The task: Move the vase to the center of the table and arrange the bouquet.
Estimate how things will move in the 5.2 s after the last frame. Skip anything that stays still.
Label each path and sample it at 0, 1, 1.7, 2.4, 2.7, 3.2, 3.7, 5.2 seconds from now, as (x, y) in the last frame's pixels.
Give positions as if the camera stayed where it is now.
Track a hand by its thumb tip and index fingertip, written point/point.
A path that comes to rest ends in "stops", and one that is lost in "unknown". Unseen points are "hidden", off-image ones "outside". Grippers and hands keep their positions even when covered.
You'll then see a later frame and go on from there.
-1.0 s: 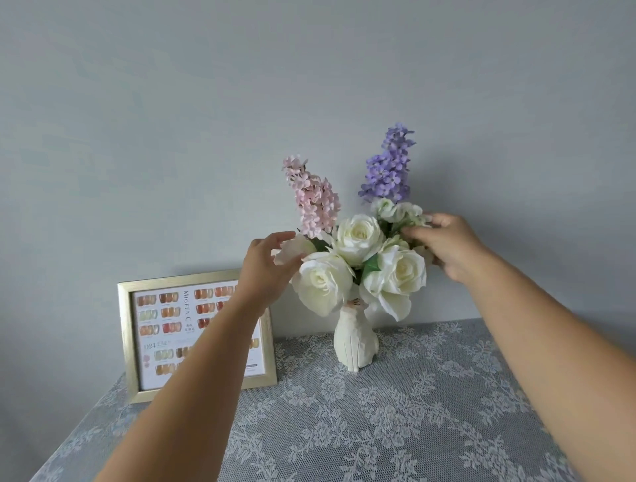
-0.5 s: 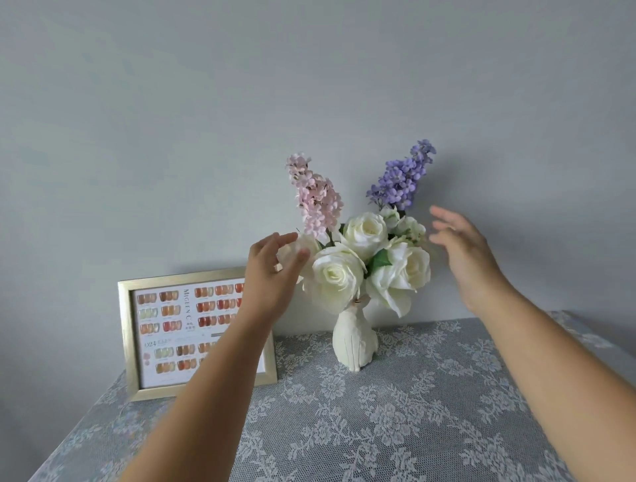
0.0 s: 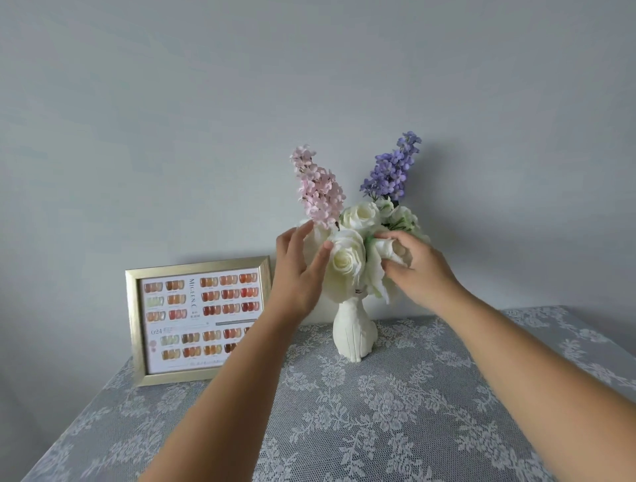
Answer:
white rose: (362, 217) (358, 217) (349, 182) (354, 225) (346, 230) (351, 223) stops
purple lilac stem: (392, 169) (392, 169) (392, 169) (392, 169) (392, 169) (392, 169) (392, 169) (380, 158)
white rose: (343, 262) (326, 258) stops
left hand: (328, 241)/(313, 221) (330, 245)/(293, 223) (344, 266)/(321, 231) (332, 249)/(312, 225) (320, 236)/(302, 223) (299, 250)/(293, 230) (295, 254)/(288, 232) (336, 213)/(332, 203)
right hand: (379, 263)/(373, 238) (351, 235)/(347, 206) (339, 177)/(356, 163) (331, 202)/(352, 202) (340, 229)/(348, 225) (372, 203)/(377, 187) (409, 240)/(405, 231) (373, 192)/(379, 187)

